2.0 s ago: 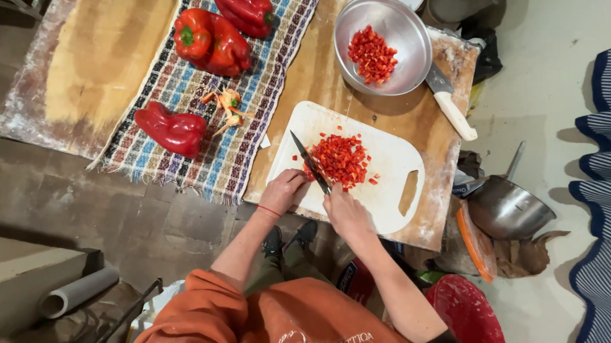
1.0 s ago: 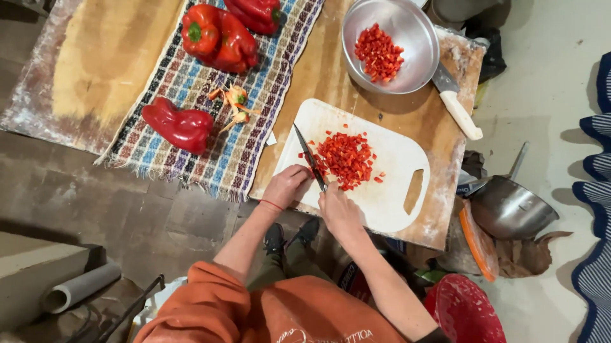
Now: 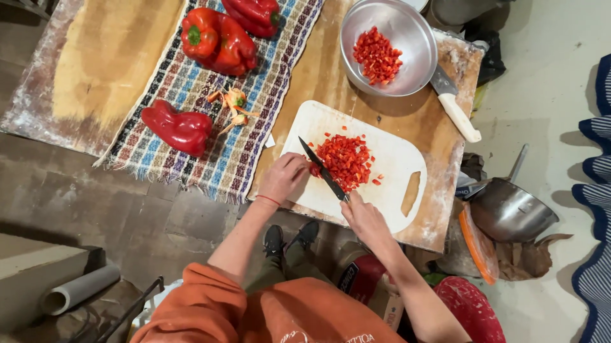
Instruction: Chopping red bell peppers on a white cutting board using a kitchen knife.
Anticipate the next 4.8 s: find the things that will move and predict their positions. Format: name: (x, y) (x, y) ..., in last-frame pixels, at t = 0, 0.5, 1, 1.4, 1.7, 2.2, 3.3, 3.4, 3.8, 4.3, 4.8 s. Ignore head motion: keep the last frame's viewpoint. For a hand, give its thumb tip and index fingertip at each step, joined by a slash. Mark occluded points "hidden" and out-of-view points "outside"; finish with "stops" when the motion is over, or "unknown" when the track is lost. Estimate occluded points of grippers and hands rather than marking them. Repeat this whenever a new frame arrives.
small dark-bladed kitchen knife: (327, 174) (328, 172) (324, 173) (321, 176) (318, 175) (317, 174) (347, 162) (356, 161) (355, 164) (317, 190) (336, 168)
left hand: (305, 170)/(304, 166) (314, 179)/(313, 175) (316, 177)/(306, 167) (311, 179)/(309, 176) (311, 179)/(310, 176) (310, 179)/(309, 177) (323, 171)/(333, 151) (328, 177)/(339, 156) (328, 174)/(328, 165) (303, 180)/(296, 172) (323, 180)/(317, 177)
right hand: (343, 205)/(353, 201) (345, 203)/(354, 200) (341, 206)/(353, 206) (339, 206)/(351, 207) (334, 208)/(346, 208) (331, 207)/(342, 206) (360, 194)/(371, 198) (367, 192)/(377, 194) (367, 195)/(377, 197) (338, 209)/(346, 209) (354, 198)/(363, 197)

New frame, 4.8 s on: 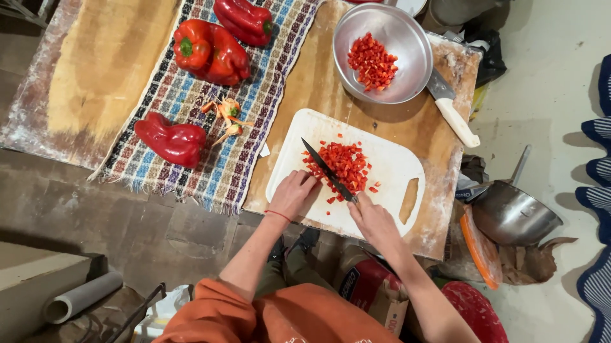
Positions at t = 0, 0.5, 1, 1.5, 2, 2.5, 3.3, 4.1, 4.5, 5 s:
small dark-bladed kitchen knife: (331, 174) (323, 182) (322, 182) (318, 181) (320, 180) (357, 165) (326, 185) (319, 178) stops
left hand: (318, 187)/(313, 183) (316, 189)/(311, 187) (315, 189)/(314, 188) (313, 190)/(311, 187) (314, 189)/(313, 186) (326, 158)/(330, 155) (306, 192)/(303, 189) (312, 186)/(310, 182) stops
right hand: (350, 204)/(359, 203) (339, 211)/(350, 212) (337, 213)/(350, 212) (330, 215)/(343, 213) (331, 212)/(343, 211) (366, 199)/(377, 199) (343, 215)/(352, 219) (333, 208)/(347, 210) (330, 212)/(344, 213) (328, 210)/(340, 208)

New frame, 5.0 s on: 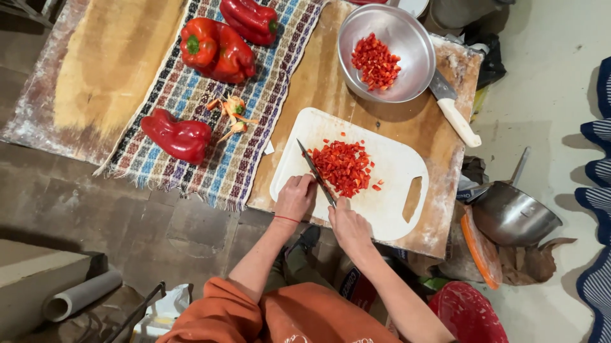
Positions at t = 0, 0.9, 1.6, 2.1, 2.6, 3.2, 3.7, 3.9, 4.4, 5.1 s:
small dark-bladed kitchen knife: (319, 176) (339, 173) (338, 172) (327, 181) (322, 178) (323, 176) (344, 171) (338, 174) (324, 181) (347, 167)
left hand: (313, 184)/(311, 181) (316, 175)/(314, 170) (318, 178)/(315, 173) (316, 185)/(315, 181) (315, 184)/(314, 182) (317, 185)/(316, 183) (306, 162)/(313, 154) (313, 176)/(308, 170) (311, 180)/(310, 177) (319, 182)/(319, 177)
right hand: (330, 208)/(343, 206) (352, 205)/(359, 210) (354, 201)/(366, 202) (343, 210)/(355, 210) (337, 208)/(349, 211) (334, 206)/(346, 210) (355, 205)/(366, 205) (351, 209)/(362, 210) (339, 213)/(350, 217) (360, 202)/(367, 210)

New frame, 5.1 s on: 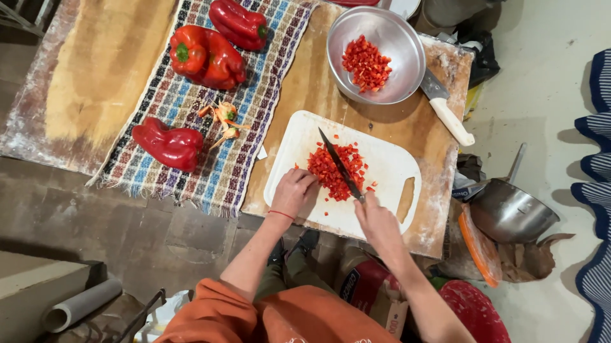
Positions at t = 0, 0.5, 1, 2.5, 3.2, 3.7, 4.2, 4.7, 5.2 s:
small dark-bladed kitchen knife: (344, 169) (343, 174) (342, 170) (340, 187) (338, 168) (340, 163) (338, 165) (339, 181) (343, 175)
left hand: (315, 184)/(315, 179) (301, 176)/(314, 153) (308, 179)/(316, 155) (301, 201)/(310, 175) (298, 169)/(305, 159) (301, 158)/(306, 153) (298, 164)/(307, 155) (297, 179)/(305, 171) (300, 174)/(309, 167)
right hand: (357, 203)/(364, 210) (358, 190)/(370, 186) (360, 181)/(372, 178) (362, 190)/(370, 193) (363, 169)/(374, 177) (367, 165)/(377, 172) (364, 168)/(369, 174) (364, 182)/(372, 190) (372, 177)/(380, 181)

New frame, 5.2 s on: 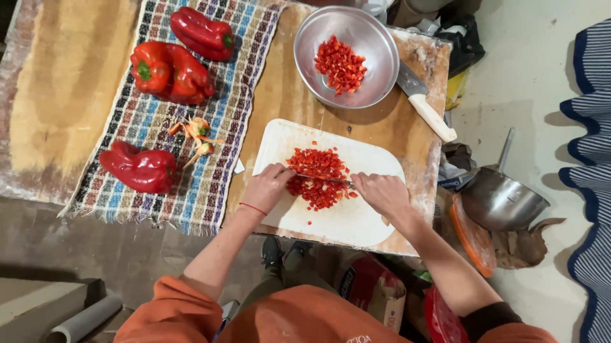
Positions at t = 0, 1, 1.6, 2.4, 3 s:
small dark-bladed kitchen knife: (327, 179) (334, 193) (332, 188) (329, 170) (328, 158)
left hand: (283, 181)/(292, 173) (292, 198)/(298, 187) (290, 190)/(297, 182) (285, 169)/(294, 161) (283, 155)/(293, 148)
right hand: (357, 179)/(366, 182) (360, 191)/(365, 196) (358, 187)/(362, 194) (355, 170)/(360, 178) (354, 159)/(362, 166)

